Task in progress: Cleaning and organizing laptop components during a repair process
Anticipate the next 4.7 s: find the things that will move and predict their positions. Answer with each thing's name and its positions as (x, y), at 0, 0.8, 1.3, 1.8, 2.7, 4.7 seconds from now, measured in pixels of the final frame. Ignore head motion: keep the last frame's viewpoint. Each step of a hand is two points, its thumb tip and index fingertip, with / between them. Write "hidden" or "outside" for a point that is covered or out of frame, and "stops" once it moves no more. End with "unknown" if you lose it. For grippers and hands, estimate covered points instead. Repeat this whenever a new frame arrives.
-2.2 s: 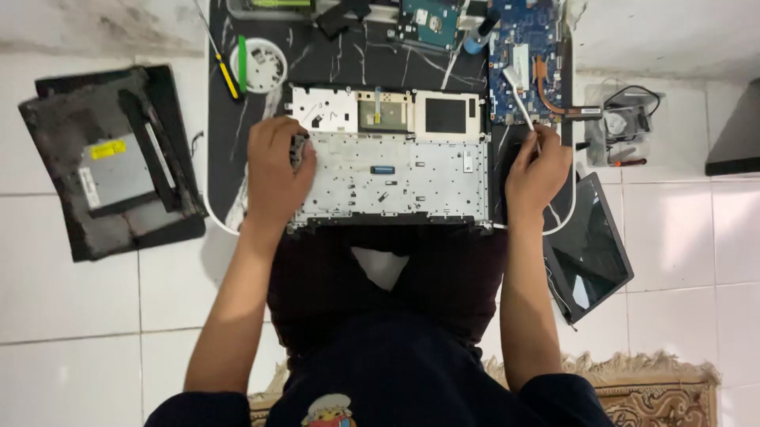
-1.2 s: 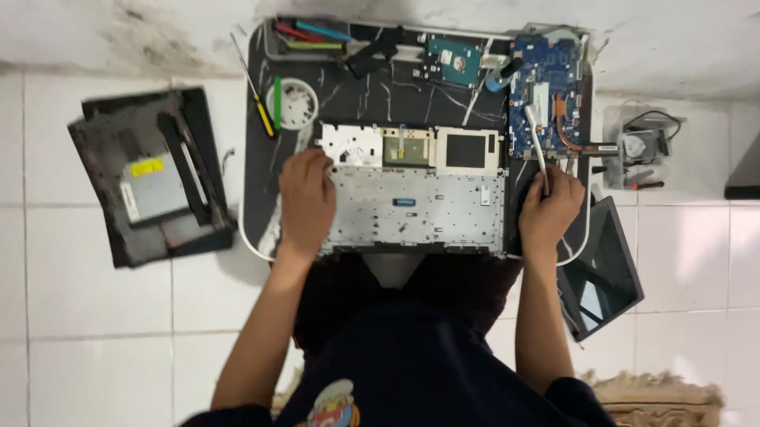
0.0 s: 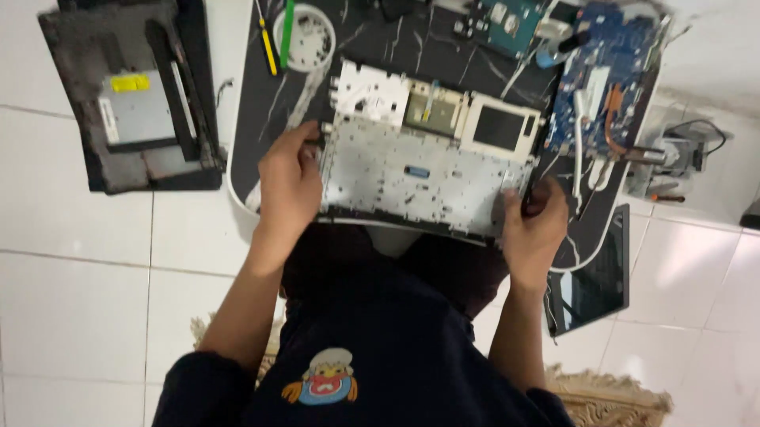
laptop palmrest with silver keyboard plate: (425, 154) (422, 156) (424, 154) (424, 154) (428, 154) (659, 293)
left hand: (302, 148)/(312, 120) (317, 221)/(317, 208) (321, 216)/(315, 189) (321, 220)/(320, 206) (352, 204)/(319, 159) (144, 191)/(137, 194)
right hand: (515, 191)/(549, 179) (490, 252)/(515, 223) (505, 242)/(537, 221) (503, 256)/(515, 246) (506, 228)/(539, 220) (614, 339)/(609, 320)

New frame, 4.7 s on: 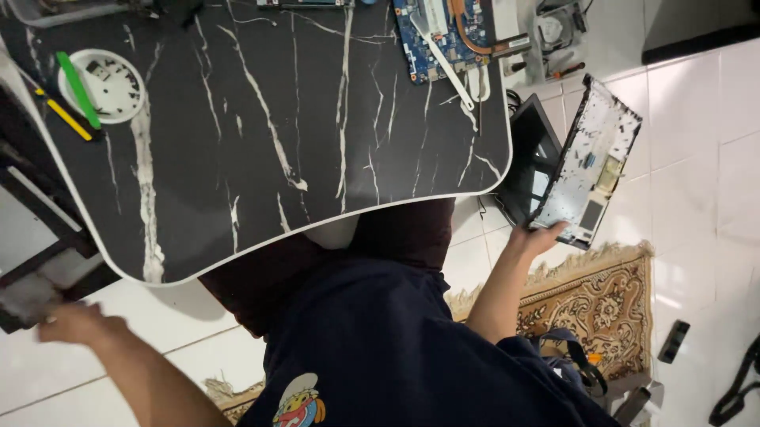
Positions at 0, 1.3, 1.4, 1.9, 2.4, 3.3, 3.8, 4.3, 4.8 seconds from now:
laptop palmrest with silver keyboard plate: (590, 164) (531, 172) (530, 169) (531, 168) (526, 167) (494, 172) stops
long black laptop battery: (38, 208) outside outside outside (25, 153) outside stops
silver optical drive with yellow label: (24, 243) (24, 243) (24, 243) (24, 243) (24, 243) outside outside outside (235, 147)
left hand: (47, 305)/(43, 310) (85, 222)/(39, 240) (83, 221)/(42, 235) (56, 221)/(63, 226) (113, 181)/(111, 183) (56, 213)/outside outside outside/(20, 184) (161, 182)/(242, 173)
right hand: (569, 223)/(561, 207) (518, 205)/(514, 221) (519, 205)/(514, 221) (522, 211)/(513, 226) (552, 208)/(547, 223) (417, 139)/(418, 140) (399, 149)/(402, 147) (360, 161)/(357, 142) (327, 152)/(329, 124)

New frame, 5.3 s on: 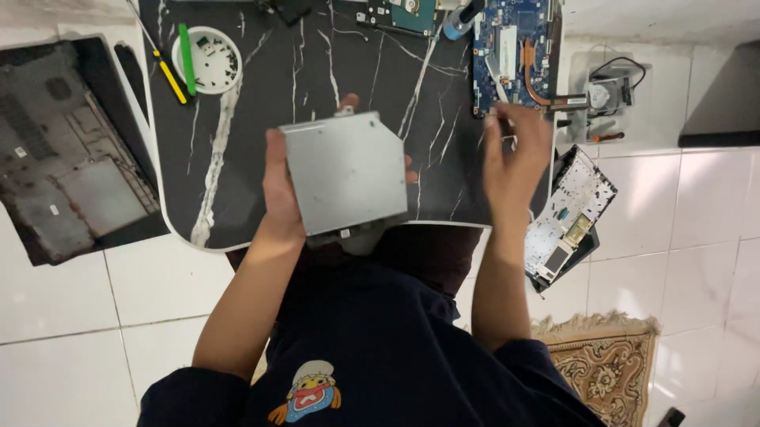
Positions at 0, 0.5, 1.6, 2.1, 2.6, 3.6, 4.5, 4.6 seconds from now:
white toothbrush: (499, 93) (517, 90) (423, 195) (421, 197) (420, 203) (439, 194) (459, 156) (439, 169)
silver optical drive with yellow label: (347, 176) (318, 161) (321, 146) (308, 144) (311, 155) (309, 150) (351, 177) (343, 170)
left hand: (274, 114)/(335, 112) (246, 101)/(330, 78) (249, 84)/(335, 72) (225, 83)/(312, 57) (228, 96)/(294, 67) (221, 92)/(316, 61) (333, 125)/(357, 135) (338, 123)/(356, 140)
right hand: (484, 116)/(487, 104) (517, 116)/(521, 114) (422, 209)/(409, 201) (433, 211)/(422, 203) (438, 212)/(427, 207) (451, 200)/(441, 196) (459, 178)/(452, 161) (443, 183)/(435, 169)

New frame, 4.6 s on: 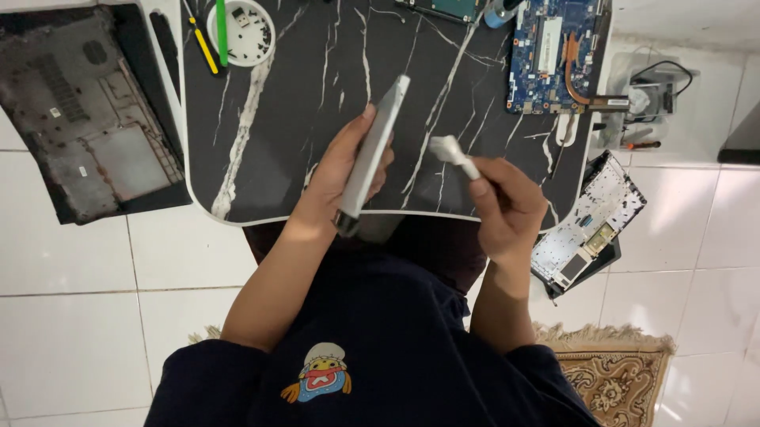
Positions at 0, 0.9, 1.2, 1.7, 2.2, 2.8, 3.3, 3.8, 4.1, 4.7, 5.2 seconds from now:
white toothbrush: (465, 164) (480, 116) (475, 115) (478, 151) (540, 167) (558, 235) (526, 208) (489, 188) (477, 190) (545, 189) (591, 187)
silver optical drive with yellow label: (373, 154) (362, 167) (352, 150) (351, 161) (398, 186) (424, 201) (416, 192) (418, 173) (417, 173) (402, 182) (406, 182)
left hand: (370, 107)/(386, 126) (393, 135)/(426, 158) (401, 156)/(387, 187) (423, 166)/(415, 194) (358, 144)/(400, 180) (397, 214)/(409, 189) (398, 210)/(408, 186) (389, 181)/(400, 164) (389, 180)/(400, 164) (368, 192)/(374, 174) (374, 197)/(369, 175)
right hand: (473, 177)/(466, 163) (478, 135)/(476, 128) (483, 142)/(483, 143) (482, 158)/(487, 144) (469, 184)/(481, 172) (465, 218)/(483, 203) (473, 185)/(484, 183) (498, 197)/(503, 181) (483, 198)/(500, 188) (553, 194)/(549, 189) (587, 193)/(562, 195)

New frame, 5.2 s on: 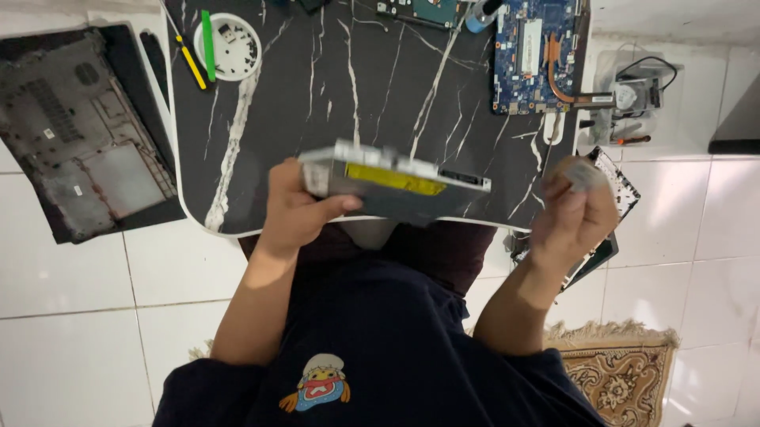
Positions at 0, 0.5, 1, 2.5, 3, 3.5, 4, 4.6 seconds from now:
white toothbrush: (576, 180) (576, 163) (569, 153) (610, 110) (623, 126) (586, 109) (577, 104) (571, 110)
silver optical drive with yellow label: (394, 184) (416, 188) (415, 194) (445, 180) (447, 200) (429, 184) (428, 180) (431, 158)
left hand: (363, 200)/(358, 179) (395, 181)/(413, 166) (394, 184)/(411, 171) (402, 205)/(417, 171) (394, 195)/(412, 188) (379, 163)/(394, 128) (384, 164)/(392, 125) (395, 208)/(386, 123)
right hand: (571, 186)/(549, 190) (444, 212)/(508, 198) (435, 220)/(500, 195) (484, 147)/(543, 159) (499, 170)/(560, 182) (501, 148)/(536, 168) (501, 140)/(533, 161) (496, 133)/(529, 156)

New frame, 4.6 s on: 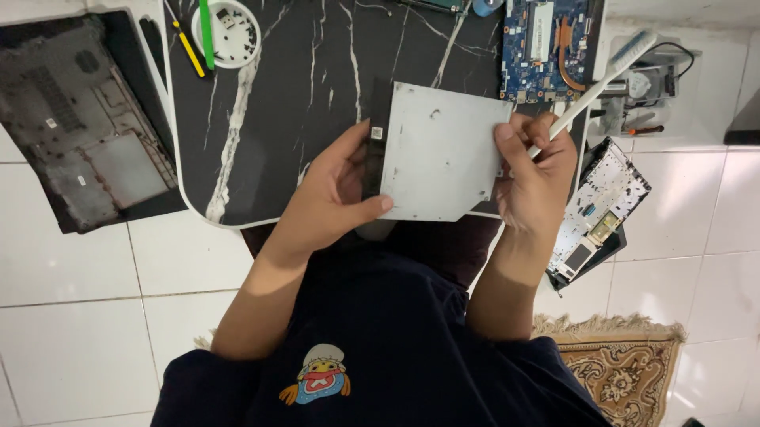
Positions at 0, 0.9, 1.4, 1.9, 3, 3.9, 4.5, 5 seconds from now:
white toothbrush: (584, 101) (548, 98) (466, 96) (475, 96) (459, 80) (462, 86) (448, 77) (448, 77)
silver optical drive with yellow label: (437, 151) (414, 147) (379, 142) stops
left hand: (399, 202)/(390, 114) (374, 171)/(354, 118) (336, 136)/(322, 117) (334, 130)/(327, 111) (294, 23)/(296, 36) outside outside outside
right hand: (505, 125)/(539, 149) (467, 128)/(497, 146) (423, 127)/(444, 140) (472, 114)/(479, 135) (464, 94)/(478, 92) (468, 97)/(487, 92) (320, 23)/outside outside

